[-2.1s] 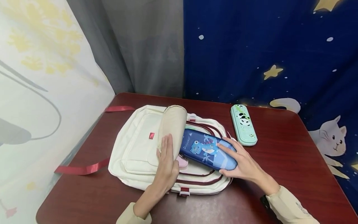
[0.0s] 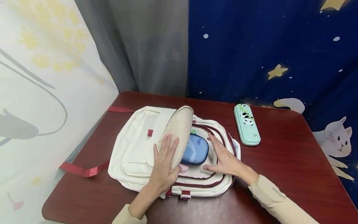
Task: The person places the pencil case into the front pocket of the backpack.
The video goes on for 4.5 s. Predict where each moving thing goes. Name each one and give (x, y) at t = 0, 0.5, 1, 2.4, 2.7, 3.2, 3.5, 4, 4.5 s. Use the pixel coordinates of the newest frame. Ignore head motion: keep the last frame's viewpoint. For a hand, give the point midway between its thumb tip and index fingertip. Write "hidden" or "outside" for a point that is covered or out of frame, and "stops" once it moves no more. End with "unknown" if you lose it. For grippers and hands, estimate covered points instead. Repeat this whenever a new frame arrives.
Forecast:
blue dinosaur pencil case: (194, 150) (194, 150) (195, 138) (197, 134) (198, 135) stops
mint green panda pencil case: (247, 124) (247, 124) (247, 124) (247, 124) (247, 124) (245, 123) (245, 121) (249, 117) (242, 127)
white backpack with maroon trim: (171, 152) (171, 151) (171, 150) (176, 143) stops
right hand: (203, 151) (204, 148) (207, 144) (195, 136) (202, 133) (247, 127) (246, 129) (252, 126) (250, 139)

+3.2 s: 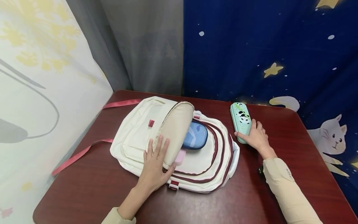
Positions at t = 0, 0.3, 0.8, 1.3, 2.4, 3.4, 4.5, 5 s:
mint green panda pencil case: (242, 122) (241, 120) (245, 116) (238, 126) (202, 164) (199, 160) (190, 157) (189, 157)
right hand: (243, 125) (242, 128) (248, 125) (246, 138) (214, 172) (208, 166) (189, 159) (187, 160)

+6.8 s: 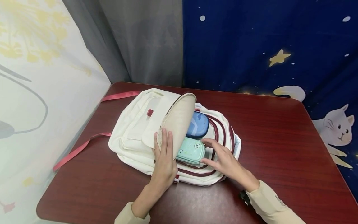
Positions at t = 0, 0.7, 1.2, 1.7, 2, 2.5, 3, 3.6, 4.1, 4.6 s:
left hand: (168, 145) (167, 145) (168, 146) (167, 146) (171, 143) (173, 129) (178, 123) (174, 120) (169, 119) (167, 120)
right hand: (199, 151) (196, 148) (189, 149) (188, 150) (198, 143) (205, 132) (203, 128) (200, 129) stops

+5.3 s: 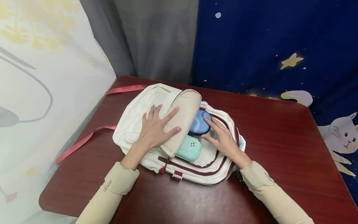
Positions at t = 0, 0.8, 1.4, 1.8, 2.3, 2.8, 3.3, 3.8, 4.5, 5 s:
blue dinosaur pencil case: (200, 123) (200, 118) (203, 121) (203, 121) (202, 121) (205, 121) (207, 122) (213, 125) (249, 137) (249, 137)
white backpack with maroon trim: (177, 135) (177, 131) (177, 132) (177, 132) (177, 132) (178, 133) (181, 133) (183, 135) (193, 138) (202, 142)
right hand: (200, 128) (198, 123) (198, 123) (206, 119) (204, 120) (205, 121) (205, 120) (209, 123) (240, 111) (195, 139)

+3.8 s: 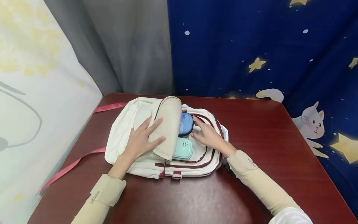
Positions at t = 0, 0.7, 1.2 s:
blue dinosaur pencil case: (186, 123) (205, 124) (205, 124)
white backpack with maroon trim: (166, 138) (175, 140) (182, 141)
left hand: (160, 129) (165, 128) (176, 132)
right hand: (190, 125) (213, 110) (174, 138)

